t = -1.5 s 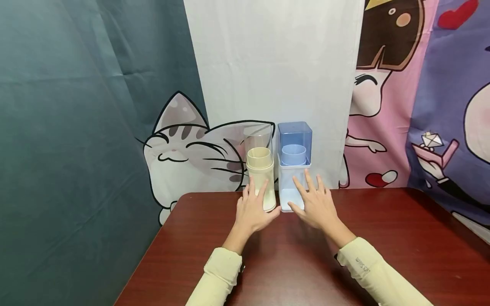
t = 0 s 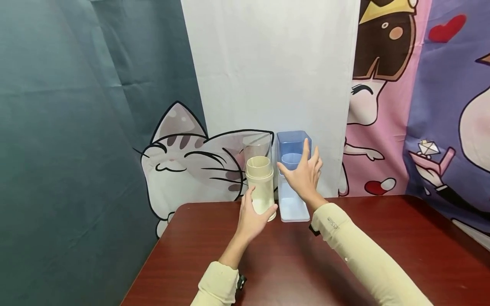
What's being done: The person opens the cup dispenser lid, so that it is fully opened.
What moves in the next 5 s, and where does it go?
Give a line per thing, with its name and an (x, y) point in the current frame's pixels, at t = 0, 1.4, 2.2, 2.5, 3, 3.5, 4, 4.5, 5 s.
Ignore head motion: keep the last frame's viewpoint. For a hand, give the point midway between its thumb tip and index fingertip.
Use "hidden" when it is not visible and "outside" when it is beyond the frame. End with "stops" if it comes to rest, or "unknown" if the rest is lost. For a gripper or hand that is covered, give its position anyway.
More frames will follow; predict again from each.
pale blue cup dispenser stand: (292, 190) (292, 190) (297, 200) (300, 207) (303, 222) (303, 240) (307, 257) stops
translucent blue dispenser lid: (293, 152) (294, 155) (300, 162) (302, 167) (305, 180) (306, 195) (308, 208) (310, 213) (311, 212)
left hand: (265, 196) (260, 197) (267, 201) (270, 201) (273, 204) (276, 211) (283, 220) (290, 230) (291, 233)
right hand: (292, 151) (291, 150) (301, 158) (307, 164) (315, 176) (323, 191) (330, 201) (330, 202) (326, 206)

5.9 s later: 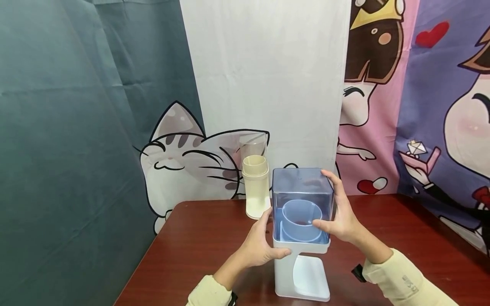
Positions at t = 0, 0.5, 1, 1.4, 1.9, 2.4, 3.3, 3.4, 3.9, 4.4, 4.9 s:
pale blue cup dispenser stand: (300, 251) (300, 250) (301, 250) (301, 249) (300, 248) (298, 244) (288, 235) (288, 235) (288, 229) (288, 227) (289, 224)
translucent blue dispenser lid: (302, 205) (302, 204) (302, 203) (307, 200) (321, 188) (339, 187) (349, 198) (349, 199) (347, 206) (338, 209) (332, 215)
left hand: (285, 229) (285, 229) (285, 230) (284, 230) (283, 226) (279, 223) (271, 214) (270, 212) (266, 206) (269, 202) (280, 203)
right hand: (316, 198) (316, 196) (316, 190) (323, 186) (341, 175) (360, 178) (370, 187) (372, 188) (368, 195) (357, 201) (351, 207)

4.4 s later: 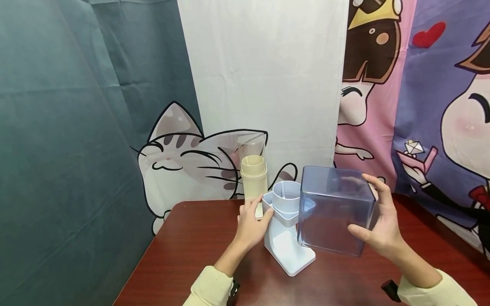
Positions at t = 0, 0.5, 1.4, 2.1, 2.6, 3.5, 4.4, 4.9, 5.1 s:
pale blue cup dispenser stand: (286, 227) (287, 224) (292, 206) (296, 194) (298, 186) (299, 182) stops
translucent blue dispenser lid: (336, 209) (329, 215) (318, 220) (316, 218) (310, 217) (305, 214) stops
left hand: (268, 202) (278, 204) (284, 189) (286, 180) (288, 175) (288, 170) stops
right hand: (355, 201) (349, 207) (336, 211) (323, 208) (319, 209) (312, 206) stops

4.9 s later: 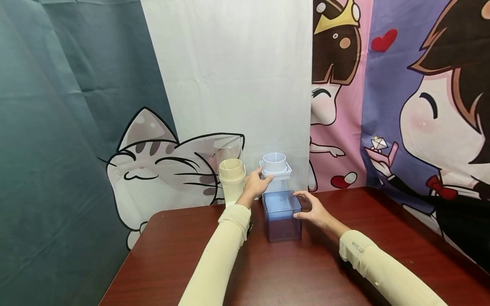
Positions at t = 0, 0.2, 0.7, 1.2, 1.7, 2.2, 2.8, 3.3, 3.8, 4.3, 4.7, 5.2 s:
left hand: (267, 170) (267, 170) (268, 176) (262, 179) (250, 185) (231, 189) (221, 195) (220, 198) (219, 198) (216, 200) (212, 203) (209, 202)
right hand: (294, 205) (293, 204) (294, 193) (292, 186) (289, 181) (278, 178) (256, 170) (246, 164) (231, 149) (224, 148) stops

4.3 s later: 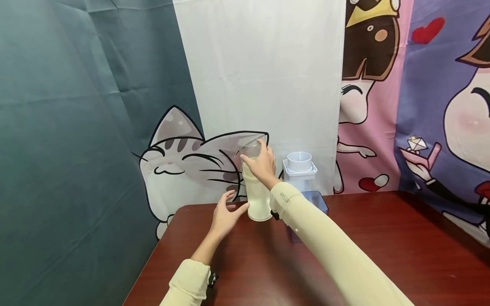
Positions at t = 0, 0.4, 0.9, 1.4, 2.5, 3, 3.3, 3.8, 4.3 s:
cream cup dispenser with clear lid: (256, 179) (255, 179) (255, 179) (255, 183) (255, 198) (260, 207) (262, 211) (263, 219) (264, 224)
left hand: (240, 197) (236, 200) (234, 199) (235, 200) (234, 206) (232, 209) (234, 211) (241, 216) (247, 223)
right hand: (248, 146) (248, 147) (249, 148) (249, 150) (253, 166) (263, 174) (269, 177) (274, 183) (273, 180)

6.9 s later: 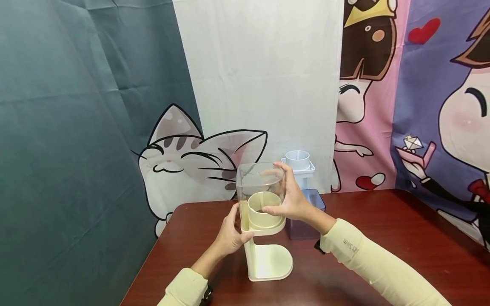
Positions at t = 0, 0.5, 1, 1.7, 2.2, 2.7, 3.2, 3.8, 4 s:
right hand: (267, 186) (264, 182) (266, 184) (267, 182) (266, 179) (269, 179) stops

